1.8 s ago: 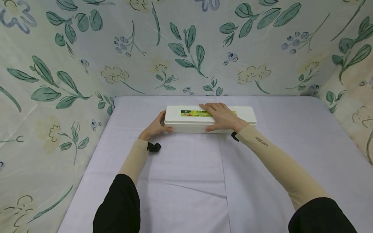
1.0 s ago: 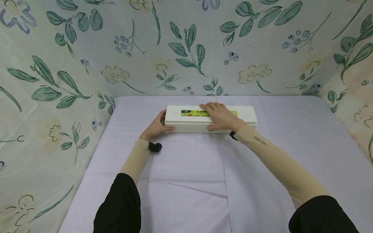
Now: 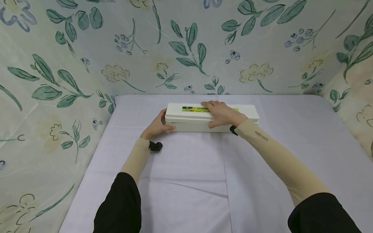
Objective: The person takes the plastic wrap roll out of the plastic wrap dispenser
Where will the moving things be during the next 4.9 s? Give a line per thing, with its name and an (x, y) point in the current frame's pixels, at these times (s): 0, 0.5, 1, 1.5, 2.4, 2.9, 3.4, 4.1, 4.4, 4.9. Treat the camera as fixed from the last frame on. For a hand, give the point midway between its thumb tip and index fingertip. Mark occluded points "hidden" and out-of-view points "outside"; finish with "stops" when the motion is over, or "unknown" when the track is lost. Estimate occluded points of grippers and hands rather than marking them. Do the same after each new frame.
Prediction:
white dispenser lid with green-yellow label: (212, 112) (212, 112) (213, 112) (212, 110) (217, 108) (223, 107) (233, 108) (259, 111) (265, 112) (274, 113)
right hand: (209, 113) (209, 113) (208, 114) (208, 113) (212, 110) (219, 109) (229, 110) (254, 112) (259, 112) (267, 112)

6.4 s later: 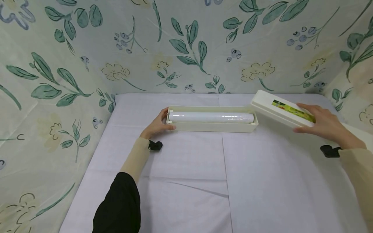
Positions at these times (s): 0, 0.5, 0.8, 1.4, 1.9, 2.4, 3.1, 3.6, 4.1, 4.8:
white dispenser lid with green-yellow label: (308, 119) (317, 123) (320, 126) (319, 135) (318, 137) (317, 139) stops
right hand: (300, 115) (309, 119) (313, 122) (314, 130) (313, 132) (311, 134) (311, 133) (307, 126) (296, 118) (277, 112)

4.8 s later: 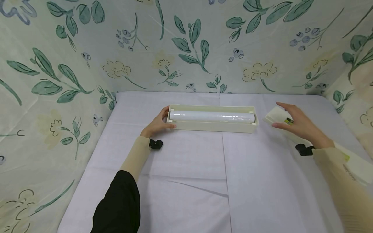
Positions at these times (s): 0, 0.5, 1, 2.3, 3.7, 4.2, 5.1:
right hand: (279, 113) (267, 112) (258, 110) (232, 110) (217, 112) (212, 113) (208, 116)

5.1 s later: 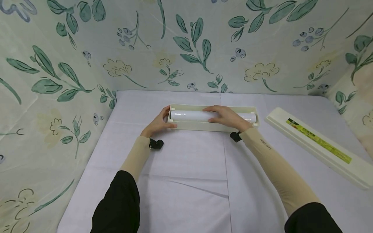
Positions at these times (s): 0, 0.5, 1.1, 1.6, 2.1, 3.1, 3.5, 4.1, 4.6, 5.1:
plastic wrap roll: (213, 116) (213, 117) (213, 116) (213, 117) (215, 113) (228, 105) (236, 107) (246, 109) (257, 112) (266, 114)
right hand: (209, 116) (208, 116) (208, 116) (208, 116) (210, 111) (223, 104) (230, 105) (239, 107) (249, 109) (258, 111)

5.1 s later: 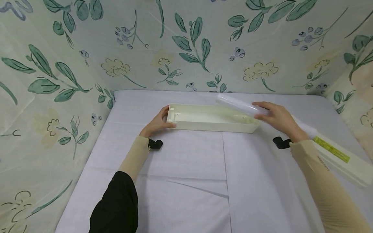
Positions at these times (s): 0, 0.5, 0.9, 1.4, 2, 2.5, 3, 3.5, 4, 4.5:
plastic wrap roll: (266, 114) (276, 119) (285, 121) (295, 126) (303, 132) (306, 138) (308, 145) (304, 150) (302, 154) (300, 154)
right hand: (258, 111) (267, 113) (275, 115) (287, 119) (294, 124) (298, 130) (299, 137) (296, 141) (300, 138) (297, 138)

